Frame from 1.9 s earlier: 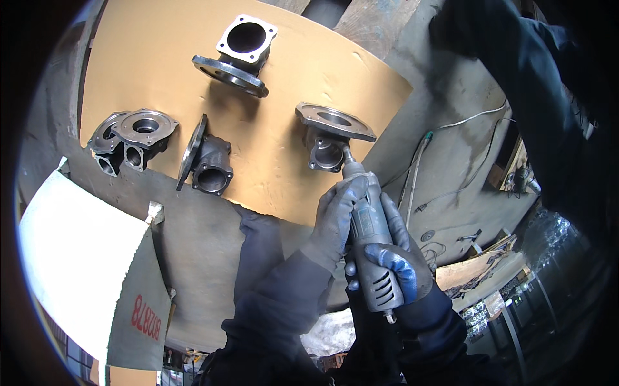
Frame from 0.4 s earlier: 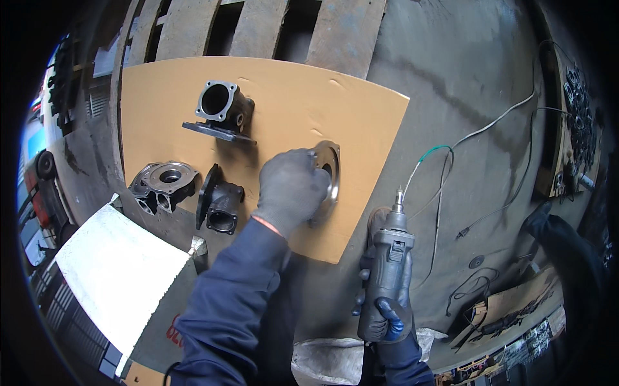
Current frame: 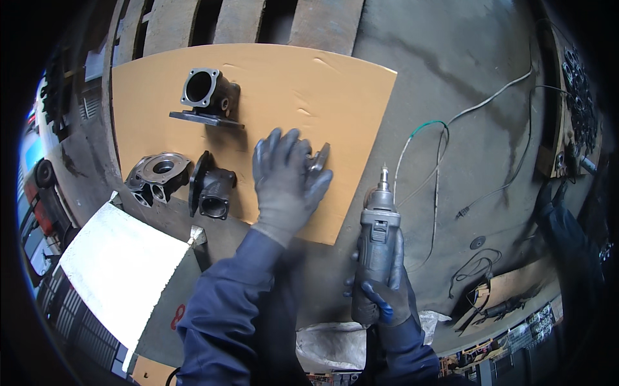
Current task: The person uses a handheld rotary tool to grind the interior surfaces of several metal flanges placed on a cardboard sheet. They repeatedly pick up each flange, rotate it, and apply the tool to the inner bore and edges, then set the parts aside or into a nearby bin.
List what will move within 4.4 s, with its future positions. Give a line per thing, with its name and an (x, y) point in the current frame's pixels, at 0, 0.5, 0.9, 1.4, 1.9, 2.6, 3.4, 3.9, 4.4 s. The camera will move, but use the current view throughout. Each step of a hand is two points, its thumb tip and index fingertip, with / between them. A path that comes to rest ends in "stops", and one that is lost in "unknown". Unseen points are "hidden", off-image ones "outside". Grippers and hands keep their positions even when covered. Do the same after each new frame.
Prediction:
gray handheld rotary grinder: (376, 249) (406, 224) (380, 210) (361, 203) (356, 211) (343, 194) (334, 204) stops
cast metal flanged housing: (308, 172) (301, 160) (302, 164) (298, 174) stops
left hand: (322, 169)/(306, 143) (312, 162)/(311, 154) (304, 166)/(306, 156) (260, 182)/(273, 157) (352, 234)/(348, 214) (273, 213)/(264, 190) (279, 186)/(276, 164) stops
right hand: (366, 283)/(392, 231) (398, 266)/(411, 218) (377, 235)/(384, 197) (359, 221)/(360, 187) (352, 230)/(360, 195) (339, 213)/(354, 176) (332, 222)/(346, 193) (333, 222)/(346, 191) (332, 219)/(341, 186)

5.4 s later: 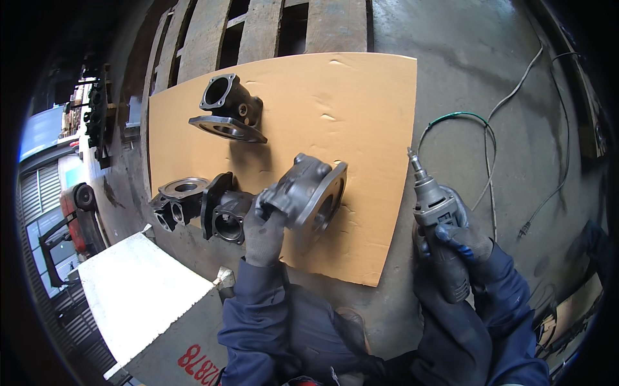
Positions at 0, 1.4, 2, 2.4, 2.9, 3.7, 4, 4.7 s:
gray handheld rotary grinder: (439, 222) (428, 226) (429, 240) (424, 244) (420, 238) (415, 228) (415, 231) (429, 243)
cast metal flanged housing: (308, 191) (297, 230) (313, 202) (320, 212) (323, 220) stops
left hand: (282, 206)/(281, 191) (242, 233)/(289, 218) (327, 211)/(324, 215) (340, 223)/(335, 219) (353, 244)/(344, 233) (327, 222)/(336, 237) (312, 220)/(330, 234) (310, 227)/(328, 234)
right hand: (437, 232)/(426, 190) (426, 241)/(416, 195) (426, 266)/(424, 214) (421, 269)/(423, 214) (420, 265)/(419, 214) (417, 254)/(417, 210) (417, 259)/(412, 208) (423, 262)/(424, 221)

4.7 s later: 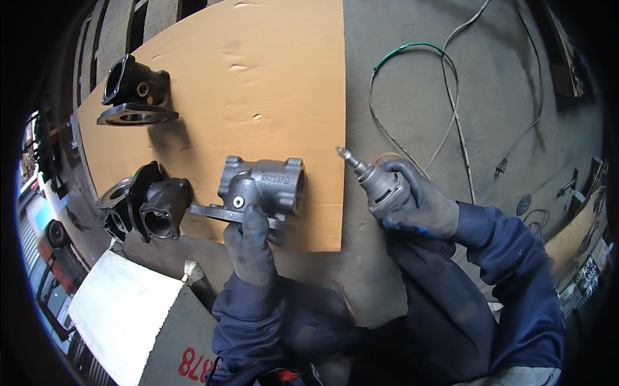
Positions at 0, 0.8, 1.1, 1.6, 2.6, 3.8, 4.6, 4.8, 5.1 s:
gray handheld rotary grinder: (391, 196) (370, 202) (362, 199) (363, 197) (375, 226) (420, 198) (438, 171) (436, 166) (434, 166)
cast metal flanged housing: (259, 191) (258, 192) (257, 192) (258, 193) (257, 195) (239, 201) (232, 2) (217, 3) (217, 3)
left hand: (239, 203)/(267, 205) (240, 205)/(259, 199) (248, 208)/(261, 204) (241, 211)/(254, 198) (259, 215)/(265, 206) (230, 210)/(243, 181) (293, 25)/(247, 10) (261, 58)/(216, 42) (133, 144)/(131, 139)
right hand: (388, 221)/(381, 169) (386, 222)/(364, 173) (378, 219)/(355, 173) (380, 216)/(358, 177) (394, 252)/(368, 197) (421, 236)/(411, 165) (428, 200)/(428, 126) stops

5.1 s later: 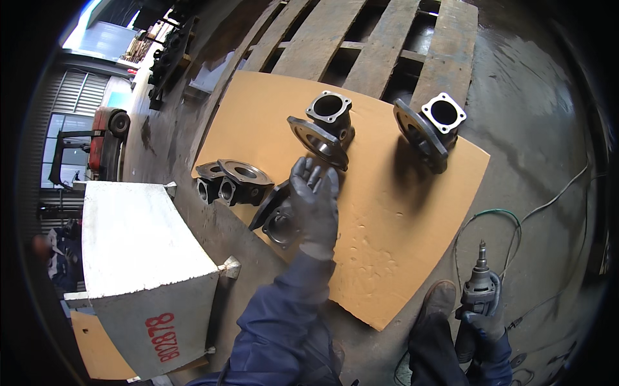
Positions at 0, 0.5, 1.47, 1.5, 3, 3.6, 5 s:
gray handheld rotary grinder: (478, 299) (475, 300) (435, 317) (434, 317) (437, 317) (440, 305) (441, 320)
cast metal flanged housing: (323, 127) (325, 124) (371, 240) (371, 240) (370, 252) (369, 251) (377, 254)
left hand: (323, 168)/(311, 157) (326, 110)/(333, 110) (385, 263)/(376, 251) (385, 263)/(375, 251) (388, 290)/(373, 261) (387, 288)/(372, 259) (411, 301)/(389, 265)
right hand: (464, 316)/(486, 272) (464, 319)/(482, 274) (430, 344)/(445, 294) (429, 343)/(445, 293) (430, 341)/(443, 294) (433, 333)/(448, 283) (434, 347)/(449, 297)

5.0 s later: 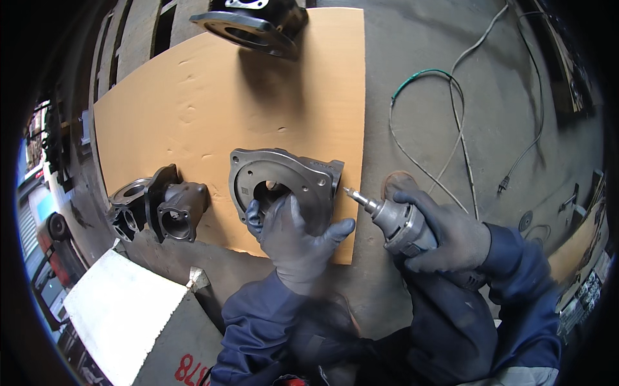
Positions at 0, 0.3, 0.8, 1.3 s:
gray handheld rotary grinder: (406, 230) (403, 228) (396, 222) (400, 240)
left hand: (354, 223)/(302, 195) (337, 214)/(303, 187) (274, 163)/(234, 142) (265, 158)/(235, 141)
right hand: (416, 266)/(401, 196) (415, 261)/(399, 193) (406, 252)/(391, 185) (411, 261)/(395, 204)

